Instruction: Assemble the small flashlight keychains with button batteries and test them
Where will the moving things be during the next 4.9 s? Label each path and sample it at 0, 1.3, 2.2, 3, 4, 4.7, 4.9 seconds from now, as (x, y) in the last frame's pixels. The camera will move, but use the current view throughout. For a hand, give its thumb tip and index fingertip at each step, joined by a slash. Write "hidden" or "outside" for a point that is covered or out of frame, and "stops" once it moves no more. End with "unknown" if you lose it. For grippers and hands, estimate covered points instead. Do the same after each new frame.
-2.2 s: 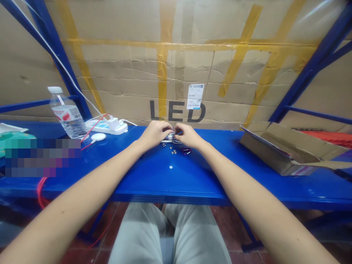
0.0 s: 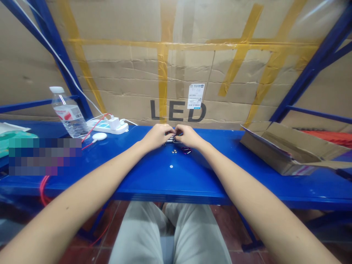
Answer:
purple mini flashlight: (175, 133) (159, 125) (170, 128) (173, 133) (174, 133) (170, 130) (169, 130)
small flashlight end cap: hidden (163, 142) (174, 128) (176, 132) (177, 133) hidden hidden
left hand: (173, 133)/(176, 135) (161, 115)/(161, 116) (173, 131)/(173, 130) (173, 132)/(173, 136) (175, 132)/(174, 134) (170, 128)/(170, 129) (170, 129)/(170, 131)
right hand: (177, 137)/(176, 136) (166, 145)/(163, 146) (178, 129)/(173, 128) (179, 133)/(180, 139) (177, 134)/(182, 135) (186, 143)/(187, 143) (188, 147)/(186, 145)

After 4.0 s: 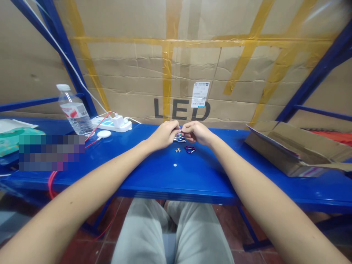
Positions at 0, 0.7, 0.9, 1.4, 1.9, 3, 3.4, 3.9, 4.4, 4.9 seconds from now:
purple mini flashlight: (178, 131) (173, 129) (173, 129) (172, 129) (172, 131) (172, 134) (172, 134) (173, 136) stops
purple carabiner clip: (189, 148) (189, 143) (188, 143) (189, 144) (186, 133) (179, 138) stops
left hand: (179, 130)/(178, 133) (174, 126)/(174, 127) (174, 128)/(174, 129) (174, 129)/(174, 130) (174, 130)/(175, 131) (173, 137)/(173, 138) (173, 137)/(173, 139) (175, 140)/(176, 142) (175, 141)/(178, 144) (173, 142)/(175, 142)
right hand: (181, 132)/(186, 134) (190, 142)/(190, 142) (191, 146)/(189, 144) (193, 146)/(192, 146) (187, 134)/(187, 133) (179, 141)/(180, 142) stops

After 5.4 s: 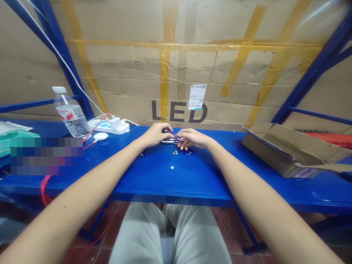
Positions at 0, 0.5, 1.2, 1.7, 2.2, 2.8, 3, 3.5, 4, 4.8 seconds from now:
left hand: (173, 136)/(173, 134) (172, 118)/(175, 127) (157, 111)/(173, 122) stops

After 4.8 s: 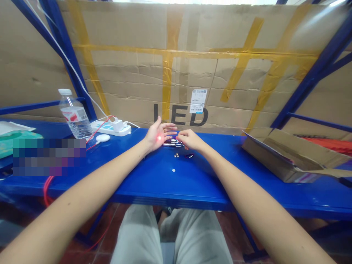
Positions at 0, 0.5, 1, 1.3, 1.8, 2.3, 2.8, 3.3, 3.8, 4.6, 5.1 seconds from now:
purple mini flashlight: (174, 138) (174, 138) (172, 143) (171, 146) stops
purple mini flashlight: hidden (145, 154) (145, 154) (145, 154) (145, 154) (145, 154) (145, 154) (144, 153) (162, 157) (163, 157) (166, 154)
left hand: (160, 114)/(176, 126) (175, 128)/(174, 131) (168, 145)/(169, 144) (166, 147)/(168, 146) (165, 149)/(166, 148) (166, 146)/(166, 147) (158, 145)/(152, 143) (150, 153)/(147, 150) (170, 151)/(166, 151) (167, 147)/(163, 148) (169, 150)/(172, 146)
right hand: (177, 138)/(180, 142) (178, 138)/(181, 141) (179, 147)/(177, 143) (182, 150)/(180, 148) (184, 151)/(182, 151) (183, 149)/(182, 150) (183, 148)/(182, 149) (182, 147)/(182, 148) (184, 144)/(182, 145) (184, 141)/(182, 143) (183, 138)/(181, 139)

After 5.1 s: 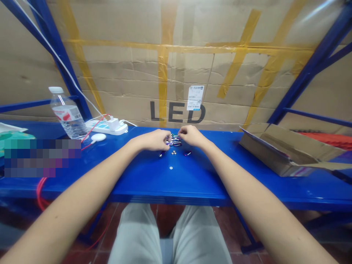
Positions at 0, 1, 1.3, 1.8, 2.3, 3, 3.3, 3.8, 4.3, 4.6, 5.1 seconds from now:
purple mini flashlight: (163, 152) (177, 135) stops
silver button battery: (173, 153) (172, 153) (169, 150) (174, 132) hidden hidden hidden hidden hidden hidden hidden
silver button battery: (174, 151) (174, 151) (174, 151) (174, 151) (174, 151) (174, 152) (172, 149) (175, 133) hidden hidden hidden
left hand: (166, 148)/(169, 144) (174, 154)/(171, 154) (165, 152)/(167, 153) (173, 133)/(174, 133) (173, 134)/(175, 135) (173, 150)/(177, 153) (170, 149)/(173, 151) (174, 135)/(176, 135) (173, 136)/(176, 137) (172, 141)/(174, 143) (172, 150)/(174, 152)
right hand: (181, 136)/(178, 136) (177, 138)/(176, 135) (177, 139)/(175, 136) (176, 141)/(174, 138) (175, 140)/(175, 137) (178, 139)/(176, 137) (178, 140)/(176, 137) (176, 141)/(175, 138) (175, 142)/(175, 138) (176, 141)/(176, 137) (177, 141)/(177, 138)

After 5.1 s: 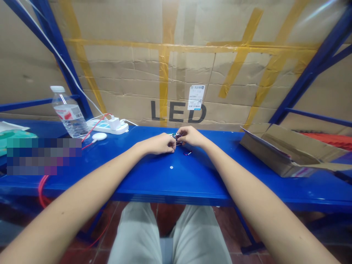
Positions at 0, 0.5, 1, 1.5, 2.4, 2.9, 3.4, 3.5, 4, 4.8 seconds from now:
purple mini flashlight: (178, 135) (177, 135) (174, 134) (160, 123) (160, 127) (162, 130) (168, 128) (169, 129) (172, 129) (174, 134)
small flashlight end cap: (158, 148) (158, 148) (158, 148) (158, 148) (159, 151) (179, 129) (178, 127) (175, 128) (175, 129) hidden
silver button battery: (174, 151) (175, 133) hidden hidden hidden hidden hidden hidden hidden hidden
left hand: (173, 149)/(174, 151) (175, 134)/(177, 136) (174, 132)/(174, 131) (160, 118)/(161, 116) (160, 121)/(163, 118) (163, 124)/(165, 121) (171, 130)/(173, 130) (172, 131)/(174, 131) (173, 132)/(175, 131) (172, 135)/(175, 136)
right hand: (178, 141)/(177, 137) (175, 142)/(176, 138) (172, 140)/(173, 136) (168, 145)/(159, 145) (163, 154)/(159, 157) (184, 130)/(178, 129) (180, 128)/(179, 127) (179, 128)/(177, 127) (176, 129)/(176, 128) (177, 135)/(181, 140)

